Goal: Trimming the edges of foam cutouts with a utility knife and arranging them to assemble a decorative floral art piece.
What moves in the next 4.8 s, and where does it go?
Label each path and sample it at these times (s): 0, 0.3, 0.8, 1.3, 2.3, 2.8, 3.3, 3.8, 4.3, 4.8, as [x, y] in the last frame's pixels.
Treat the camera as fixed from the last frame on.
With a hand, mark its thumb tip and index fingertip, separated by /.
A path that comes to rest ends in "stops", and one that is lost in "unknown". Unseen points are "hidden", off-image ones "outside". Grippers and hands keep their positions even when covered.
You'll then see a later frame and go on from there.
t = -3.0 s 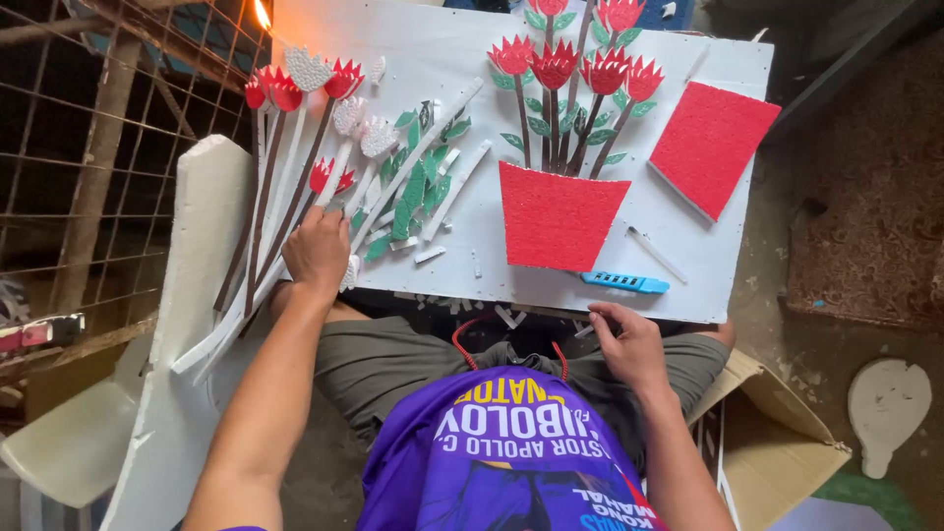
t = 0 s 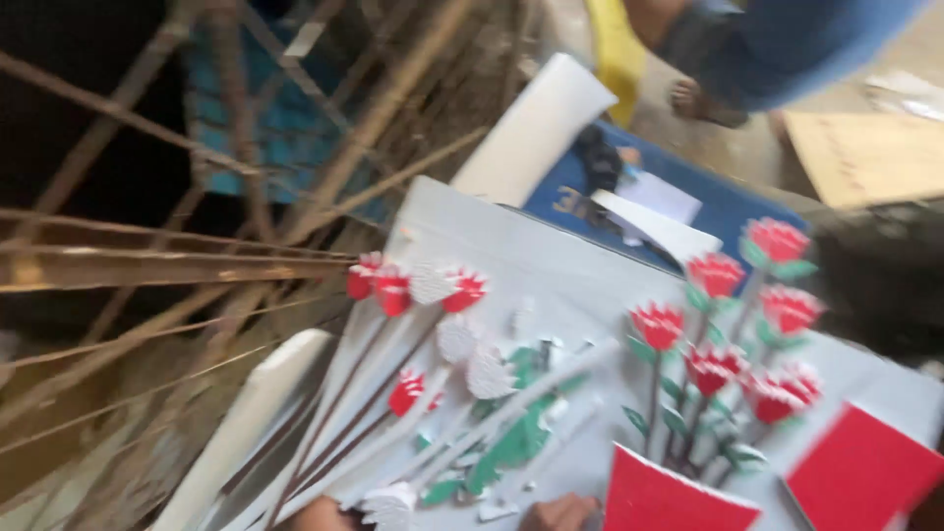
red foam flowerpot with red flowers: [693, 465] [678, 461] [735, 507] outside outside outside outside outside [744, 527] [746, 522]
left hand: [606, 530]/[592, 497] outside/[611, 515] outside outside outside outside outside outside outside outside

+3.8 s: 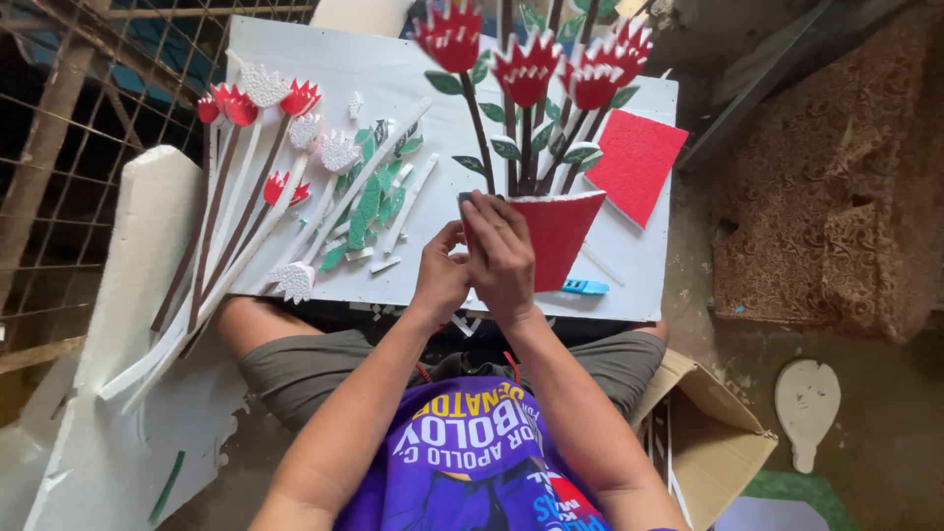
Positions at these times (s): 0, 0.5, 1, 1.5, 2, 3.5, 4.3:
red foam flowerpot with red flowers: [531, 201] [524, 196] [522, 191] [512, 197] [511, 200] [485, 208] [490, 210]
small dark sandpaper piece: [466, 201] [477, 199] [476, 195] [540, 210] [594, 224] hidden hidden
left hand: [493, 254]/[484, 231] [489, 250]/[478, 226] [488, 243]/[475, 222] [489, 248]/[471, 222] [491, 255]/[472, 222] [491, 251]/[465, 223] [500, 251]/[472, 217]
right hand: [480, 228]/[464, 203] [485, 226]/[470, 202] [486, 219]/[471, 199] [566, 228]/[552, 206] [595, 225]/[605, 206] [535, 198]/[528, 181] [552, 184]/[544, 172]

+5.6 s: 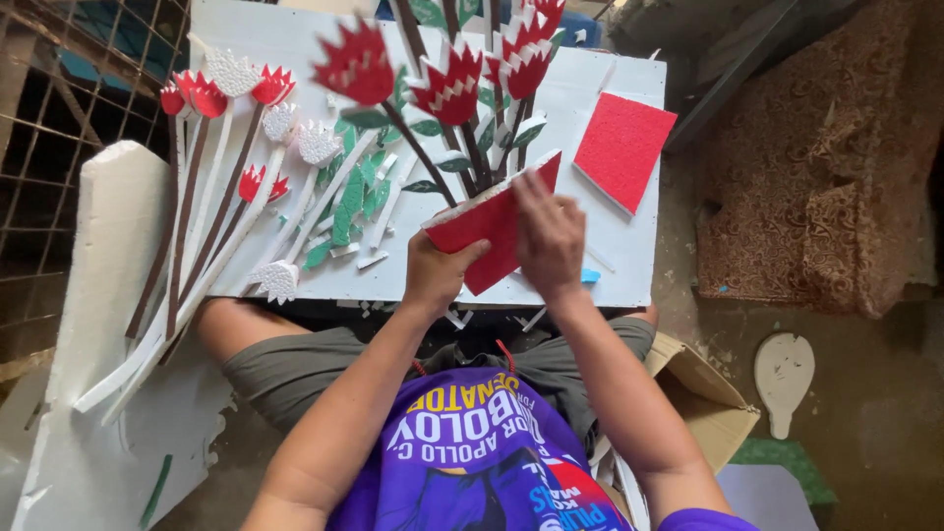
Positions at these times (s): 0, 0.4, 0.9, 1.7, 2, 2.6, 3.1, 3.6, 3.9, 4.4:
red foam flowerpot with red flowers: [487, 195] [490, 198] [497, 189] [497, 194] [504, 194] [506, 194] [497, 191] [492, 200] [495, 204] [492, 211]
left hand: [497, 242]/[469, 215] [499, 244]/[472, 215] [493, 245]/[483, 222] [483, 239]/[481, 222] [482, 243]/[483, 227] [478, 250]/[477, 244] [476, 241]/[481, 235] [497, 250]/[475, 216] [502, 251]/[478, 221] [501, 263]/[477, 233]
right hand: [520, 211]/[509, 185] [517, 209]/[507, 184] [490, 224]/[481, 203] [475, 237]/[453, 223] [462, 240]/[446, 229] [449, 247]/[430, 240] [449, 259]/[431, 235] [517, 226]/[499, 199] [521, 227]/[501, 203] [553, 212]/[530, 191]

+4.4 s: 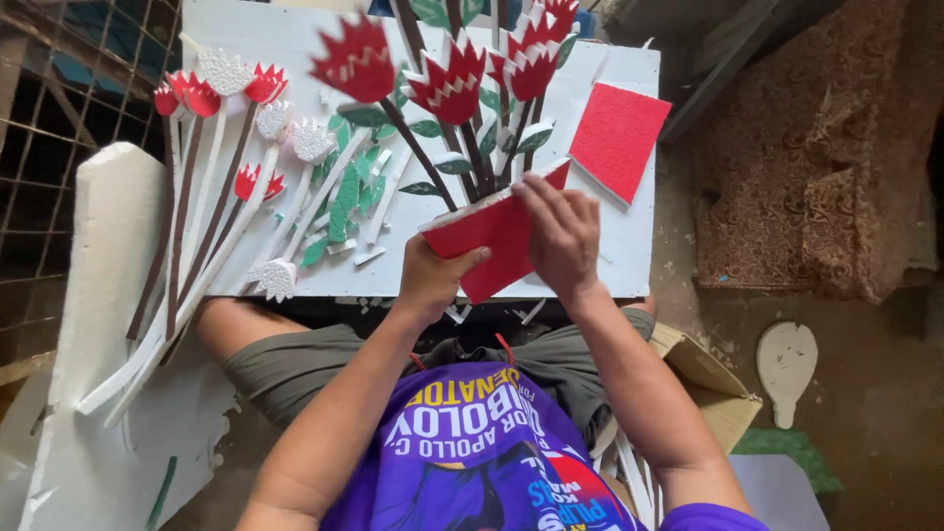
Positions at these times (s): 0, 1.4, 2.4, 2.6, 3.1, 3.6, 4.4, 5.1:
red foam flowerpot with red flowers: [488, 201] [501, 189] [503, 190] [504, 188] [495, 190] [491, 199] stops
small dark sandpaper piece: hidden hidden [453, 207] [462, 206] [485, 202] hidden hidden [572, 169]
left hand: [498, 252]/[473, 223] [473, 247]/[475, 239] [469, 246]/[474, 240] [472, 243]/[477, 235] [491, 243]/[475, 218] [499, 249]/[474, 215] stops
right hand: [549, 200]/[525, 180] [445, 240]/[432, 227] [452, 249]/[434, 227] [457, 248]/[435, 226] [492, 228]/[474, 205] [531, 205]/[512, 183] [574, 176]/[561, 155] [561, 186]/[543, 166]

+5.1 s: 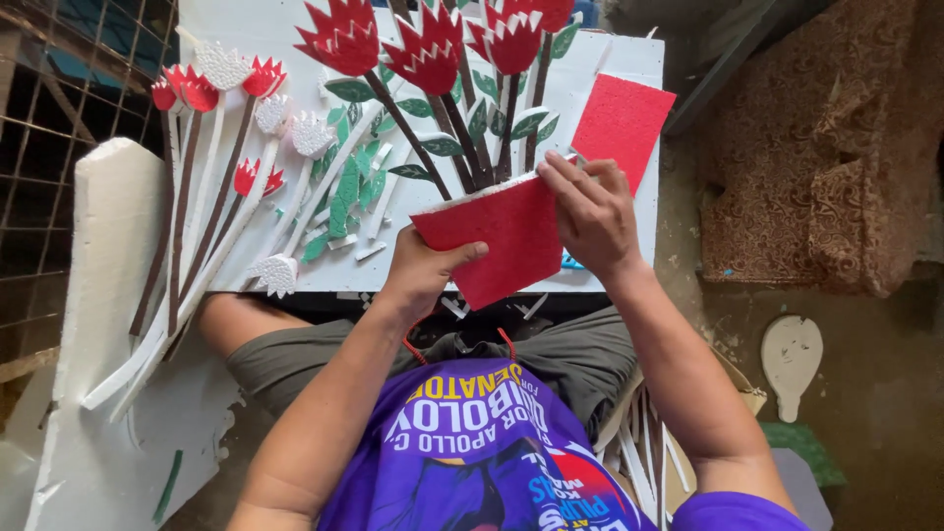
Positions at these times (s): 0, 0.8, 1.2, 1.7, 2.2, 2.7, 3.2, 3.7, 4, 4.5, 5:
red foam flowerpot with red flowers: [487, 198] [491, 195] [490, 194] [493, 195] [493, 200] [494, 194] [502, 186] [504, 187] [506, 191] [498, 191] [482, 189]
left hand: [495, 242]/[471, 211] [497, 242]/[473, 215] [500, 239]/[476, 211] [498, 244]/[475, 217] [499, 243]/[477, 214] [499, 240]/[477, 214] [488, 245]/[484, 231] [480, 238]/[480, 228] [479, 248]/[477, 237] [475, 244]/[472, 235] [489, 239]/[468, 213]
right hand: [561, 177]/[542, 157] [577, 172]/[560, 152] [569, 184]/[553, 159] [609, 164]/[596, 136] [569, 175]/[553, 164] [532, 200]/[511, 184] [494, 220]/[468, 211] [458, 237]/[430, 227] [455, 232]/[427, 227] [450, 238]/[417, 224] [513, 207]/[491, 184]

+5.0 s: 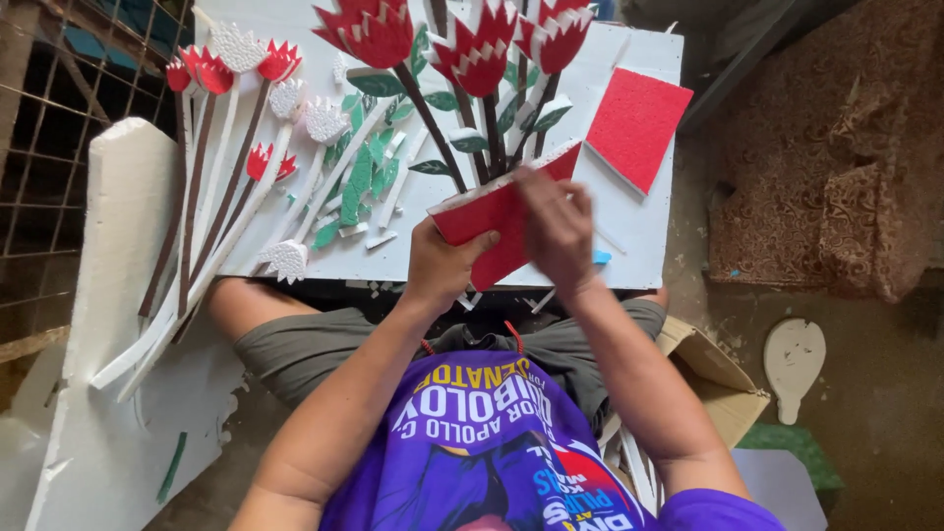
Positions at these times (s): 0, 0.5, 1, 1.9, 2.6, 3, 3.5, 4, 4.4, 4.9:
red foam flowerpot with red flowers: [500, 183] [503, 185] [508, 180] [509, 180] [516, 187] [519, 189] [518, 195] [517, 202] [513, 208] [508, 197]
small dark sandpaper piece: hidden hidden hidden [463, 220] [689, 207] [648, 201] [601, 194] [615, 184] [579, 178] hidden
left hand: [506, 233]/[484, 206] [509, 233]/[482, 209] [504, 234]/[488, 214] [497, 235]/[490, 218] [510, 245]/[493, 209] [509, 247]/[493, 208] [511, 248]/[496, 217] [514, 253]/[493, 219] [514, 256]/[489, 216] [509, 247]/[483, 207]
right hand: [531, 201]/[510, 178] [569, 179]/[561, 150] [498, 223]/[487, 193] [480, 248]/[458, 221] [701, 218]/[698, 191] [638, 211]/[631, 184] [596, 200]/[607, 191] [609, 190]/[612, 171] [573, 191]/[573, 168] [560, 187]/[552, 171]

